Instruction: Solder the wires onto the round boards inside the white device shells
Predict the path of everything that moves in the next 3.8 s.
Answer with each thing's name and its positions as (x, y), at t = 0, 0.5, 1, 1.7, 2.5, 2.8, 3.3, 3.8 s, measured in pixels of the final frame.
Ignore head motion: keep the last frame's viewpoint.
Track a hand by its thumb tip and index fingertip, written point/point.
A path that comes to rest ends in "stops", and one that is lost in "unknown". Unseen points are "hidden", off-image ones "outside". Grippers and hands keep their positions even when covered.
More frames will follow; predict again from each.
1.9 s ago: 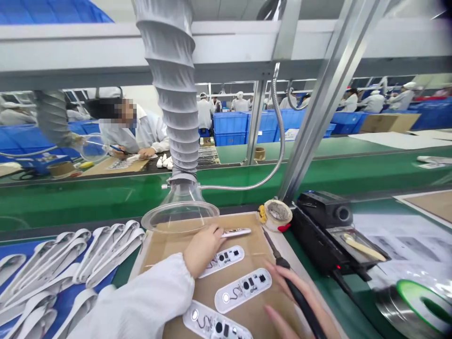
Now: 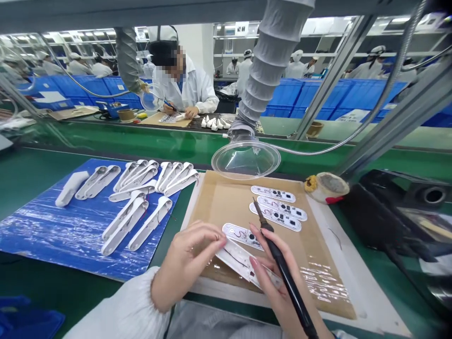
black soldering iron: (282, 268) (285, 247) (288, 246) (283, 249) (341, 249) (326, 251) stops
white device shell with wires: (244, 264) (256, 256) (218, 251) (222, 216) (235, 218) stops
white oval circuit board: (246, 237) (246, 237) (246, 237) (238, 248) (234, 243) stops
left hand: (222, 240)/(224, 245) (236, 236)/(243, 238) (212, 213)/(218, 215) (251, 224)/(249, 228) (256, 232)/(257, 240) stops
right hand: (257, 258)/(259, 233) (263, 256)/(268, 229) (263, 260)/(273, 228) (261, 255)/(264, 228) (334, 238)/(321, 239) (309, 245)/(302, 242) stops

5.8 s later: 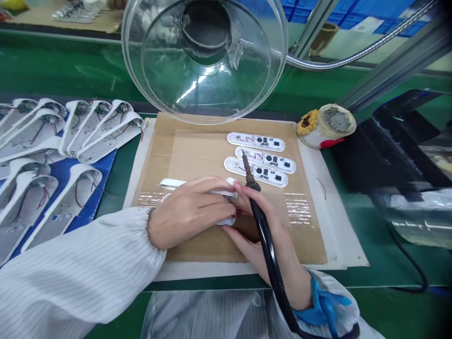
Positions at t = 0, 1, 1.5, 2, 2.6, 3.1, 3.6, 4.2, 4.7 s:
black soldering iron: (263, 229) (325, 228) (321, 242) (324, 245) (327, 250) (316, 248) (325, 249) (314, 247) (445, 188)
right hand: (229, 226)/(243, 187) (292, 217)/(301, 193) (297, 226)/(288, 228) unknown

